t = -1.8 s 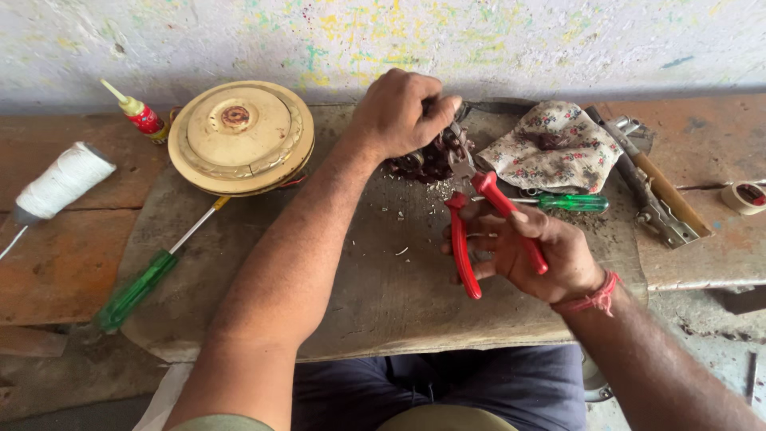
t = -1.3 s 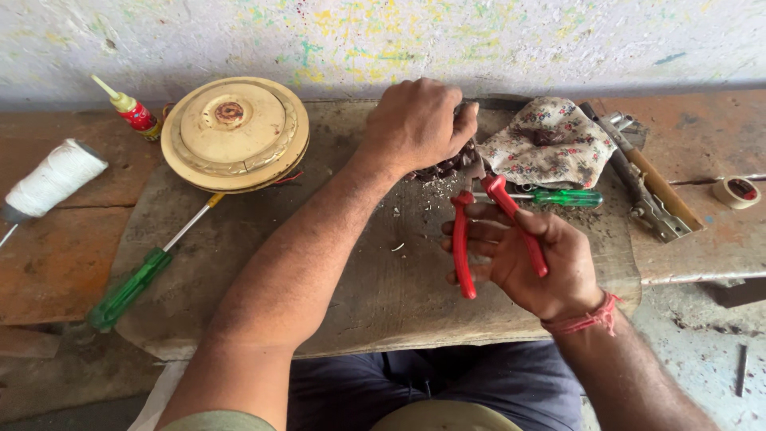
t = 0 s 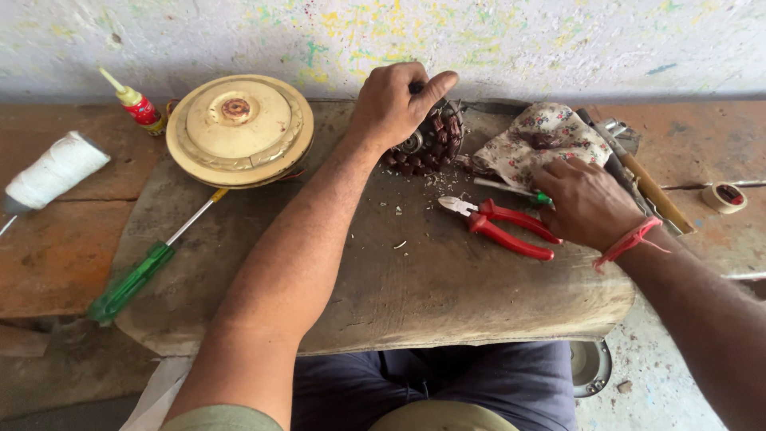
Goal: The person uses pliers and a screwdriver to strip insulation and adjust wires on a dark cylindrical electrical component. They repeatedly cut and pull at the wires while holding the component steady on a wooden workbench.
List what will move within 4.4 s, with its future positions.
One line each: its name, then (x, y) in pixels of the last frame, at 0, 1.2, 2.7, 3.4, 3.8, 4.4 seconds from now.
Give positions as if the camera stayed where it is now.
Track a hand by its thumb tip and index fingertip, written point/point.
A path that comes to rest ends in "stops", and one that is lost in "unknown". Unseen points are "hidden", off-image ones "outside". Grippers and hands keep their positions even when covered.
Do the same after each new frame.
small green-handled screwdriver: (536, 196) (516, 112) (555, 116) (518, 131) (543, 113) (592, 144)
left hand: (452, 82)/(422, 100) (459, 101)/(430, 102) (475, 110)/(434, 106) (465, 107)/(436, 103) (469, 110)/(439, 103) (475, 98)/(438, 95)
right hand: (546, 209)/(539, 177) (548, 138)/(529, 116) (520, 124)/(564, 144) (519, 129)/(555, 141) (496, 119)/(535, 124) (505, 153)/(531, 157)

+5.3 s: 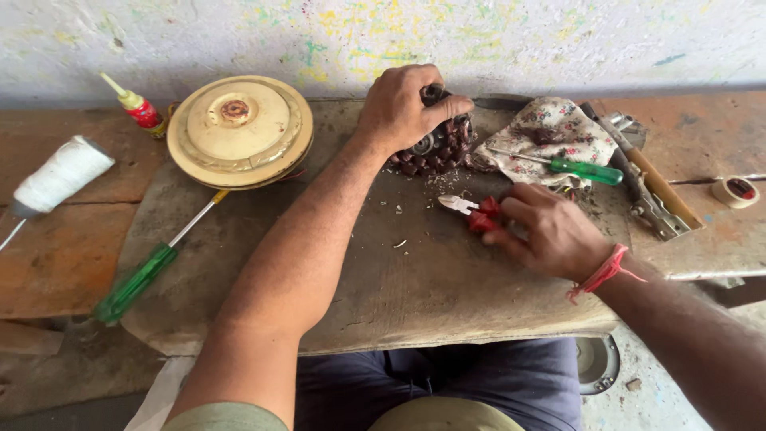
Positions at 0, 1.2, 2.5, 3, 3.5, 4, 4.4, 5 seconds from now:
red-handled pliers: (488, 218) (538, 179) (519, 167) (519, 172) (531, 176) (519, 170) (521, 173) (527, 178)
left hand: (471, 106)/(438, 94) (472, 114)/(453, 100) (475, 107)/(437, 109) (475, 111)/(445, 105) (479, 121)/(446, 111) (472, 114)/(443, 108) (474, 114)/(446, 106) (479, 124)/(447, 115)
right hand: (490, 236)/(502, 218) (523, 194)/(528, 196) (517, 196)/(513, 183) (516, 207)/(525, 200) (521, 180)/(515, 187) (515, 207)/(533, 205) (514, 207)/(537, 209) (511, 190)/(519, 210)

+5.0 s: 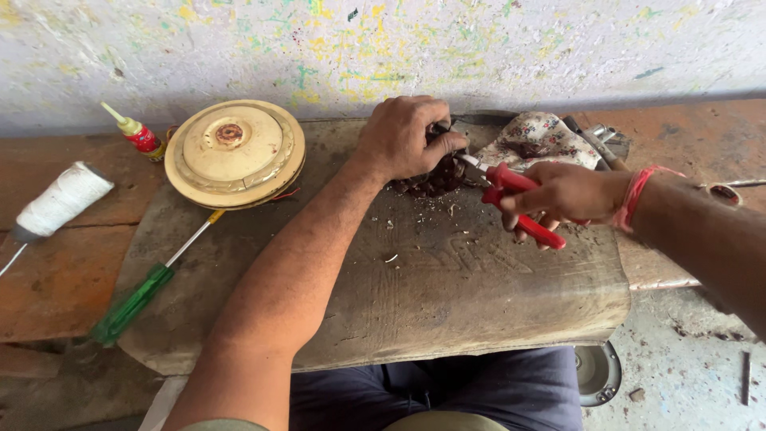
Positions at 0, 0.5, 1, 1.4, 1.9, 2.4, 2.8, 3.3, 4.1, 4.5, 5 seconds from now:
dark copper-wound motor stator: (436, 168) (432, 164) (422, 156) (418, 165) (418, 164) (427, 157) (434, 160) (440, 163) (439, 171) (443, 172) (447, 175)
red-handled pliers: (512, 195) (498, 187) (488, 150) (520, 185) (519, 175) (523, 173) (520, 173) (523, 172) (529, 218) stops
left hand: (466, 144)/(436, 135) (464, 135)/(435, 131) (452, 121)/(422, 125) (448, 134)/(414, 130) (439, 149)/(429, 142) (430, 140)/(434, 129) (440, 146)/(432, 143) (461, 146)/(448, 142) (462, 158)/(446, 150) (464, 160)/(446, 152) (466, 166)/(449, 157)
right hand: (500, 207)/(510, 225) (496, 204)/(527, 188) (517, 147)/(511, 127) (511, 200)/(513, 169) (508, 198)/(520, 164) (509, 197)/(523, 162) (507, 197)/(520, 162) (507, 197)/(520, 161) (550, 255)/(545, 247) (554, 251)/(517, 246) (564, 238)/(507, 227)

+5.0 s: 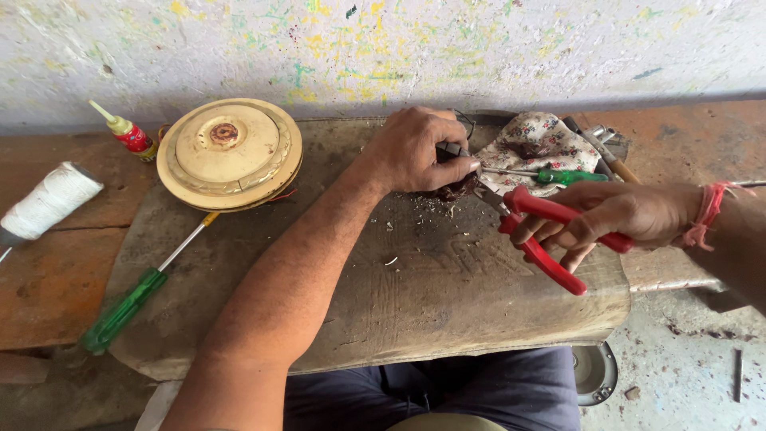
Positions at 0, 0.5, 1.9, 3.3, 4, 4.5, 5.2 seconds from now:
dark copper-wound motor stator: (450, 175) (455, 174) (420, 150) (436, 160) (447, 166) (452, 168) (454, 172)
red-handled pliers: (536, 220) (536, 214) (501, 163) (511, 198) (538, 206) (543, 197) (538, 212)
left hand: (469, 166)/(453, 156) (481, 181)/(453, 169) (443, 102)/(428, 121) (467, 139)/(435, 135) (467, 149)/(454, 140) (477, 162)/(463, 148) (480, 162)/(456, 151)
right hand: (571, 240)/(511, 228) (548, 223)/(522, 222) (508, 184)/(504, 145) (501, 237)/(506, 184) (563, 230)/(528, 223) (562, 203)/(531, 203) (538, 219)/(528, 234)

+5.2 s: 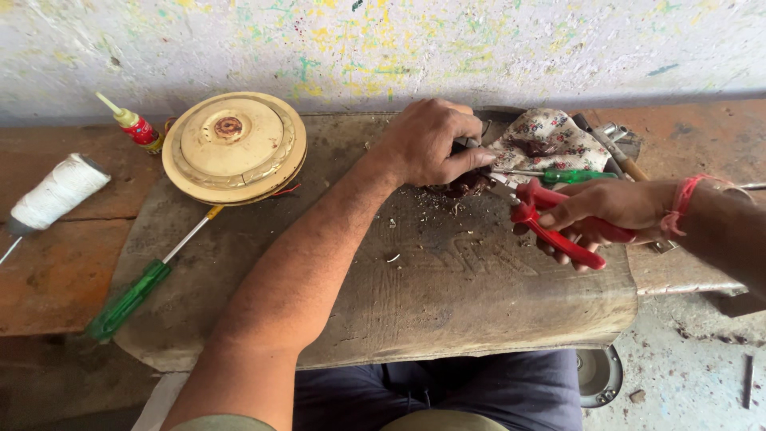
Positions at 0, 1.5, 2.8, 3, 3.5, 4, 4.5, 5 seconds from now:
red-handled pliers: (548, 213) (536, 201) (554, 184) (553, 190) (534, 192) (509, 197) (529, 201) (543, 202)
left hand: (490, 162)/(464, 151) (485, 151)/(461, 147) (491, 163)/(465, 154) (493, 161)/(463, 148) (494, 139)/(453, 141) (489, 127)/(453, 133) (494, 138)/(454, 137) (492, 145)/(456, 138)
right hand: (548, 221)/(537, 236) (533, 229)/(538, 204) (558, 190)/(557, 183) (540, 200)/(540, 200) (510, 217)/(536, 225) (490, 215)/(512, 233) (513, 227)/(533, 236) (550, 224)/(542, 223)

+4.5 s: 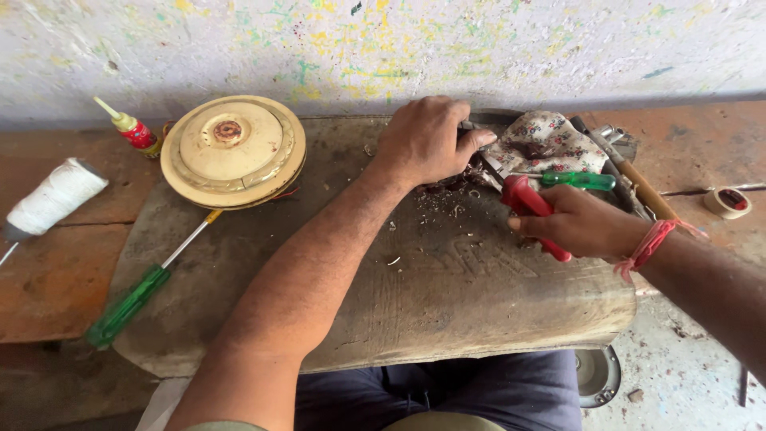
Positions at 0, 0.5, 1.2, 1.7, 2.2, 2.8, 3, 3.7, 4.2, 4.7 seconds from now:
dark copper-wound motor stator: (455, 172) (456, 173) (458, 179) (462, 176) (448, 164) (450, 164) (455, 166) (457, 177) (441, 160) (433, 153)
red-handled pliers: (527, 201) (540, 201) (544, 203) (541, 208) (535, 190) (535, 187) (540, 190) (545, 205) (522, 194) (534, 200)
left hand: (493, 138)/(453, 137) (491, 145)/(454, 139) (493, 166)/(458, 154) (498, 161)/(462, 148) (489, 137)/(445, 138) (488, 135)/(444, 138) (488, 141)/(444, 142) (492, 165)/(457, 152) (477, 120)/(455, 129) (457, 111)/(427, 130)
right hand: (511, 227)/(531, 236) (548, 224)/(540, 223) (553, 205)/(551, 209) (541, 226)/(539, 243) (526, 217)/(535, 214) (525, 209)/(539, 178) (529, 221)/(540, 210) (552, 215)/(549, 237) (524, 219)/(521, 192) (538, 220)/(554, 197)

